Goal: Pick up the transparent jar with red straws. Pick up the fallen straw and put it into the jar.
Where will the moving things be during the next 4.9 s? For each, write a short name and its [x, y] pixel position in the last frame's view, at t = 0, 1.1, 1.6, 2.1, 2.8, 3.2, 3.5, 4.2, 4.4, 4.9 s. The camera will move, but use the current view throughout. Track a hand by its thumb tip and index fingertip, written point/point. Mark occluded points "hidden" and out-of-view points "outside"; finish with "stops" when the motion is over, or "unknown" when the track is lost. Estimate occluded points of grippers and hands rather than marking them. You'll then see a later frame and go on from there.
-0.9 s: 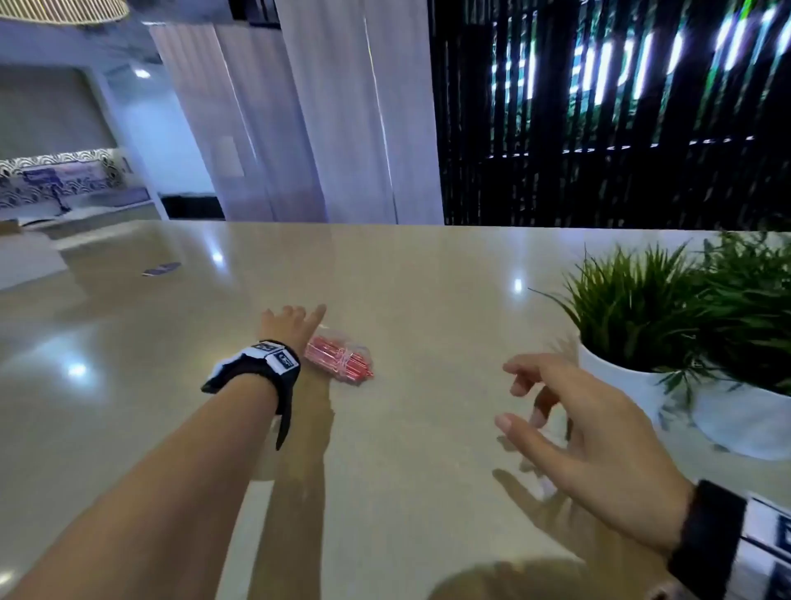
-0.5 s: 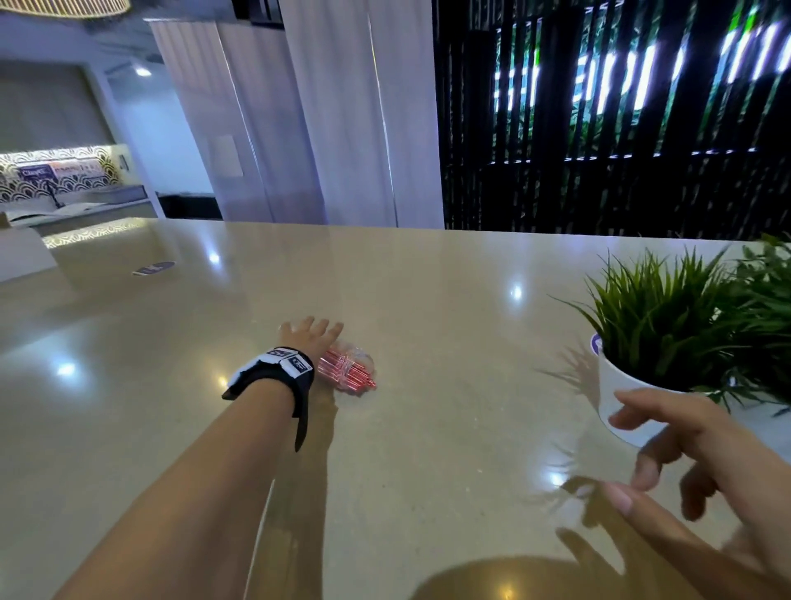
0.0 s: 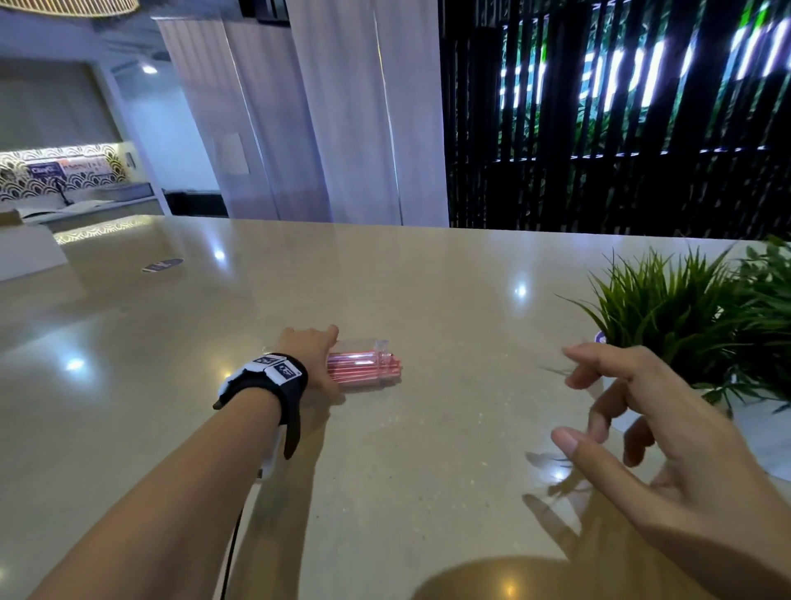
transparent jar with red straws: [344, 366] [721, 267] hidden hidden hidden hidden hidden hidden hidden hidden
left hand: [345, 399]/[332, 354] outside/[681, 215] unknown
right hand: [561, 451]/[541, 352] outside unknown

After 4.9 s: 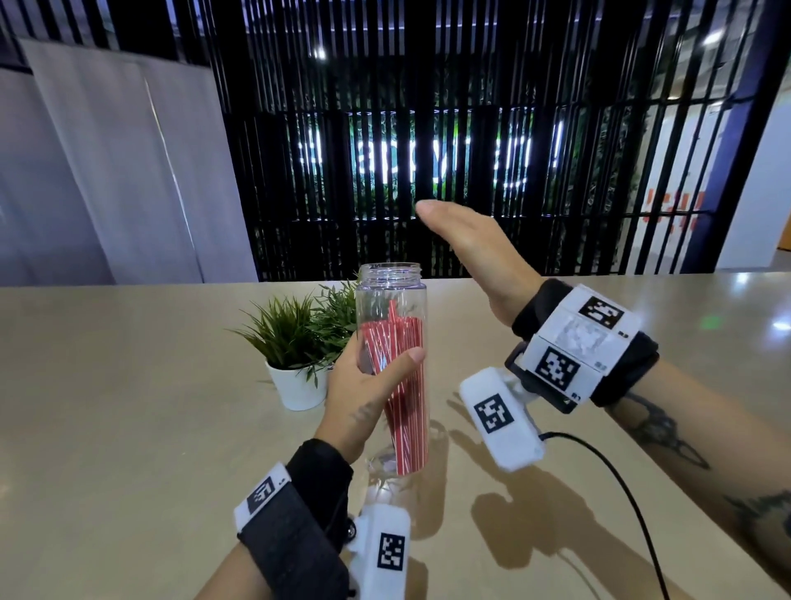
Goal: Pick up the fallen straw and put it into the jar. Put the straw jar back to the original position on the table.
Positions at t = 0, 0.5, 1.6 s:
transparent jar with red straws: [394, 369] [404, 377] [457, 359]
left hand: [425, 355]/[410, 324] [436, 364]/[423, 334] [440, 382]/[447, 340]
right hand: [418, 207]/[408, 203] [427, 378]/[422, 341] [455, 385]/[469, 355]

